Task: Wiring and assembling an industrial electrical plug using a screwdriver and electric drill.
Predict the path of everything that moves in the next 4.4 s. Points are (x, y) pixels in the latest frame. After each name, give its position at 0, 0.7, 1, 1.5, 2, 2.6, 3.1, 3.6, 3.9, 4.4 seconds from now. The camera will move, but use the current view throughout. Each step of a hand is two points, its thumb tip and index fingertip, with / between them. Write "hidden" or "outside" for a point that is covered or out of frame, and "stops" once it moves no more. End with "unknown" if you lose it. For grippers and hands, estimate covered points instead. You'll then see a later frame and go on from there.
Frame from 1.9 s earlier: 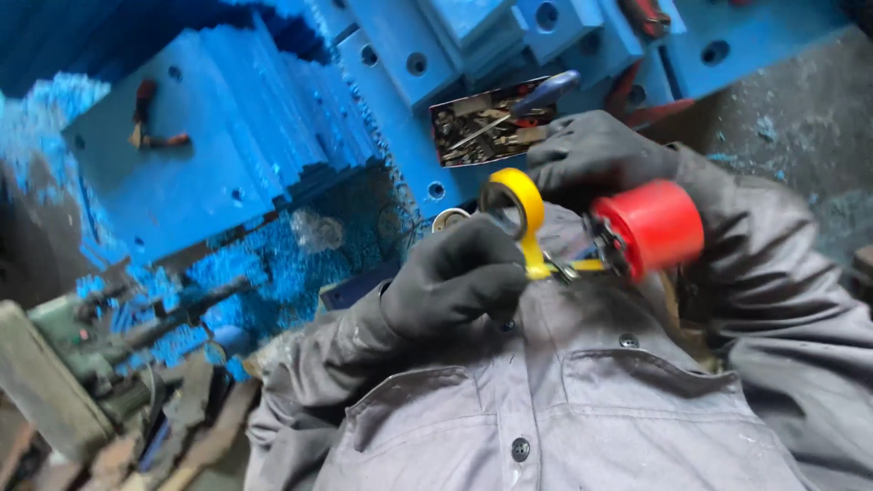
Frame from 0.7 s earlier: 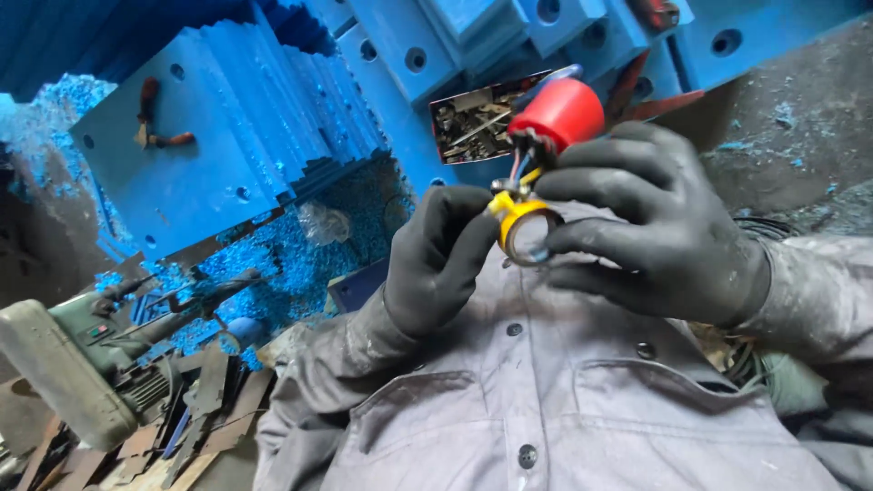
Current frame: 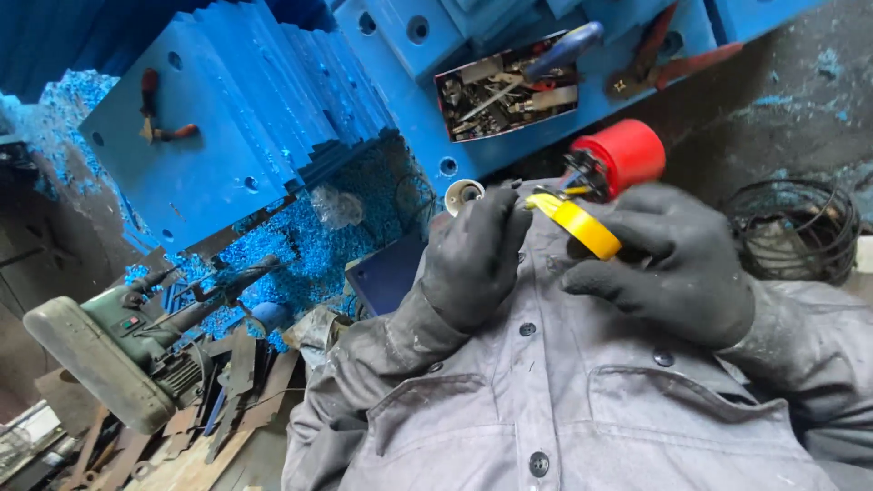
red industrial plug with cable: (618, 158) (680, 200) (659, 235) (657, 161) (698, 254) (593, 219) (673, 136) (709, 177) (626, 213) (658, 212)
yellow tape roll: (587, 230) (537, 213) (546, 211) (578, 292) (529, 222) (544, 212) (592, 222) (550, 210) (530, 198) (529, 197)
white plug housing: (465, 198) (504, 200) (480, 206) (481, 200) (484, 219) (469, 225) (475, 197) (480, 216) (439, 227) (456, 228)
left hand: (523, 214)/(513, 192) (537, 268)/(543, 260) (527, 278)/(529, 272) (518, 232)/(523, 232) (545, 284)/(565, 260) (559, 267)/(574, 231) (549, 213)/(553, 203) (534, 267)/(536, 283) (523, 246)/(531, 260) (523, 265)/(533, 283)
right hand: (572, 285)/(575, 205) (575, 238)/(535, 212) (626, 210)/(565, 199) (666, 303)/(605, 284) (561, 193)/(534, 188) (589, 270)/(555, 216) (617, 295)/(584, 244) (577, 174)/(588, 127) (562, 174)/(582, 108) (583, 230)/(535, 207)

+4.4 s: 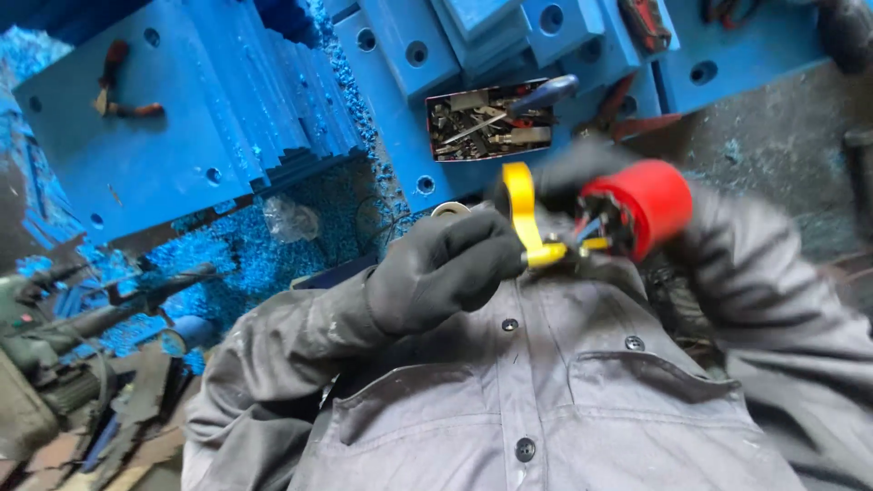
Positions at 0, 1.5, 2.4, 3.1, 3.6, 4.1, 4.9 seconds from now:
red industrial plug with cable: (638, 209) (636, 164) (611, 155) (541, 176) (604, 145) (636, 208) (595, 156)
yellow tape roll: (517, 194) hidden (489, 217) (493, 224) (541, 239) (519, 201) (550, 268)
white plug housing: (450, 210) hidden hidden (411, 241) (437, 212) (457, 228) (467, 206)
left hand: (512, 249)/(517, 271) (496, 214)/(497, 235) (482, 232)/(490, 248) (507, 271)/(527, 237) (505, 219)/(511, 216) (503, 287)/(503, 304) (478, 206)/(489, 224)
right hand: (563, 231)/(522, 203) (557, 250)/(531, 237) (547, 237)/(519, 208) (556, 220)/(523, 196) (585, 310)/(535, 246) (542, 187)/(502, 176) (627, 324)/(566, 283)

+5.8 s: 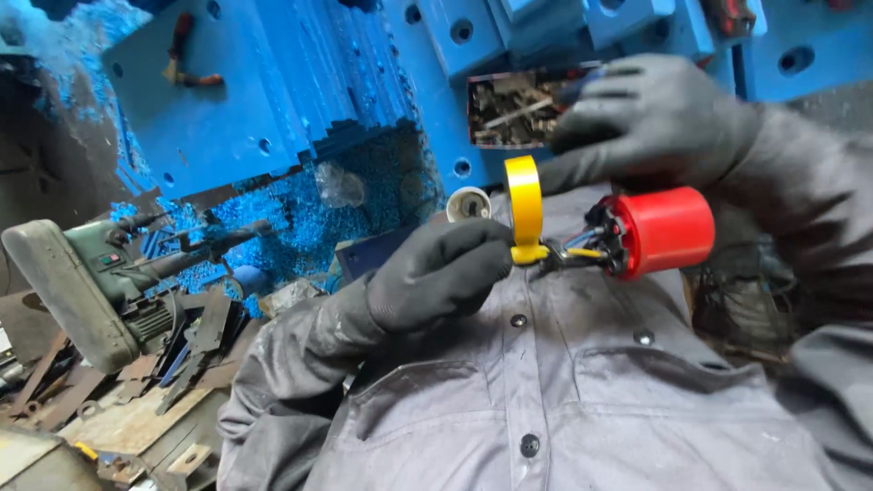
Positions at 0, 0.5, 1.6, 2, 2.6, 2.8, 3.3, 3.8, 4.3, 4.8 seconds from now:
red industrial plug with cable: (660, 232) hidden (608, 98) (495, 51) (352, 72) (267, 55) (552, 108) (514, 129) (527, 158) (552, 115)
yellow tape roll: (522, 199) (529, 219) (526, 200) (477, 148) outside (793, 43) stops
white plug housing: (468, 207) (465, 214) hidden hidden (450, 167) (434, 133) hidden hidden hidden (397, 231)
left hand: (500, 258)/(514, 262) (518, 252)/(527, 255) (518, 215)/(506, 193) (458, 128)/(443, 118) (356, 142)/(342, 138) (312, 165)/(298, 155) (443, 194)/(426, 183) (390, 213)/(340, 219) (442, 265)/(456, 247) (454, 230)/(448, 224)
right hand: (593, 182)/(569, 146) (570, 260)/(504, 229) (536, 229)/(521, 197) (491, 163)/(495, 159) (779, 23)/outside (768, 33)/(833, 1) (540, 195)/(502, 87) (498, 165)/(498, 147) (540, 216)/(505, 134) (576, 156)/(561, 95)

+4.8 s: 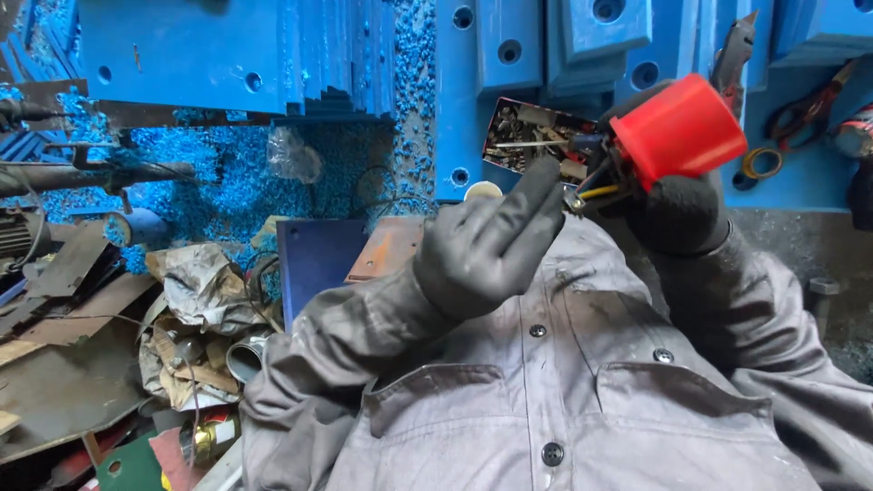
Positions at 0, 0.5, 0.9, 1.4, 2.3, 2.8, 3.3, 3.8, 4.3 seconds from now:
red industrial plug with cable: (675, 134) (693, 103) (680, 73) hidden hidden hidden (146, 7) outside (354, 99)
white plug housing: (483, 194) (489, 178) (493, 170) (496, 164) (463, 141) (362, 105) (327, 114) (364, 107) (443, 184)
left hand: (549, 210)/(550, 201) (532, 181)/(571, 176) (563, 174)/(566, 161) (501, 65)/(508, 40) (423, 128)/(478, 126) (336, 106)/(369, 90) (339, 131)/(338, 75) (411, 160)/(377, 33) (422, 166)/(420, 117)
right hand: (663, 183)/(643, 127) (637, 159)/(637, 114) (651, 141)/(632, 78) (494, 210)/(490, 160) (477, 187)/(480, 201) (478, 242)/(481, 238) (554, 265)/(555, 250) (484, 260)/(471, 180) (481, 250)/(499, 166)

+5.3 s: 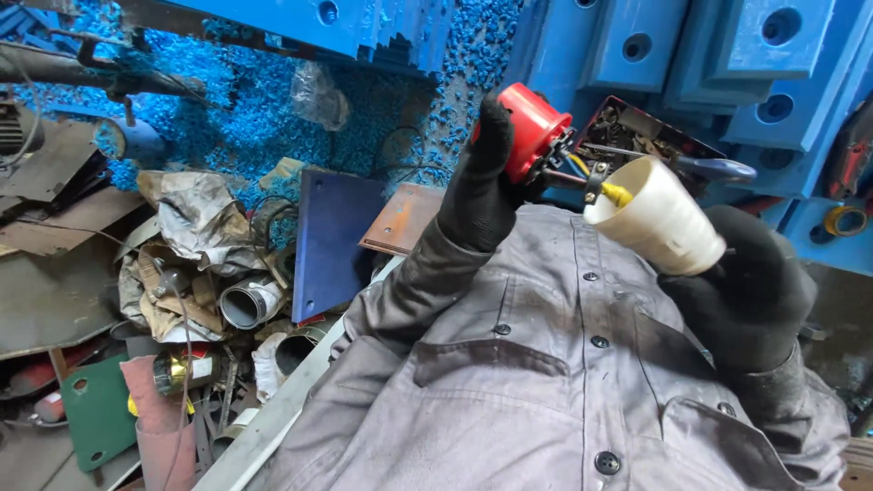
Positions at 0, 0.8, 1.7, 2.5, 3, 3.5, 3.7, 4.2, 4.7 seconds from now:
red industrial plug with cable: (528, 134) (503, 151) (487, 138) (510, 142) (516, 145) (526, 172) (552, 188) (529, 236) (515, 248)
white plug housing: (655, 215) (596, 258) (631, 221) (634, 235) (643, 210) (610, 236) (601, 257) (572, 298) (550, 313)
left hand: (489, 121)/(538, 104) (457, 107)/(502, 84) (450, 143)/(451, 76) (466, 151)/(466, 77) (480, 163)/(472, 87) (483, 179)/(504, 110) (506, 194)/(529, 123) (510, 240)/(530, 191) (500, 239)/(521, 207)
right hand: (663, 278)/(717, 222) (626, 300)/(646, 260) (651, 296)/(691, 220) (625, 303)/(676, 227) (651, 276)/(683, 196) (626, 293)/(656, 212) (612, 300)/(631, 210) (586, 286)/(567, 264) (556, 285)/(548, 281)

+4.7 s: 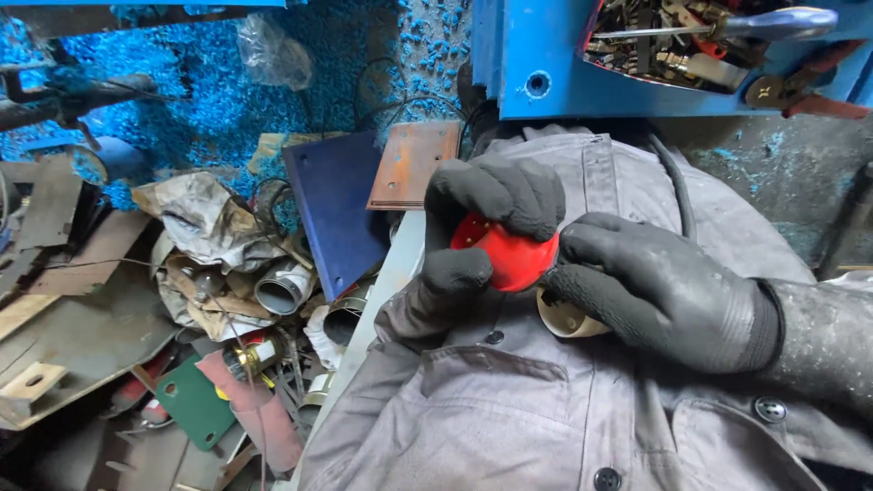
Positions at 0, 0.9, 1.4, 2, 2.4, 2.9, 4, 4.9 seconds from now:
red industrial plug with cable: (510, 254) (491, 217) (496, 246) (488, 260) (485, 211) (483, 199) (459, 201) (465, 202)
white plug housing: (570, 314) (559, 297) (574, 314) (574, 315) (553, 266) hidden hidden hidden
left hand: (485, 265)/(504, 215) (441, 222)/(476, 142) (487, 236)/(491, 201) (482, 258)/(473, 211) (457, 185)/(462, 165) (474, 187)/(470, 157) (454, 195)/(435, 173) (455, 184)/(447, 157)
right hand: (571, 281)/(562, 267) (550, 269)/(555, 260) (553, 279)/(545, 263) (543, 278)/(547, 259) (532, 254)/(546, 212) (534, 232)/(539, 193) (513, 232)/(511, 190) (508, 240)/(518, 209)

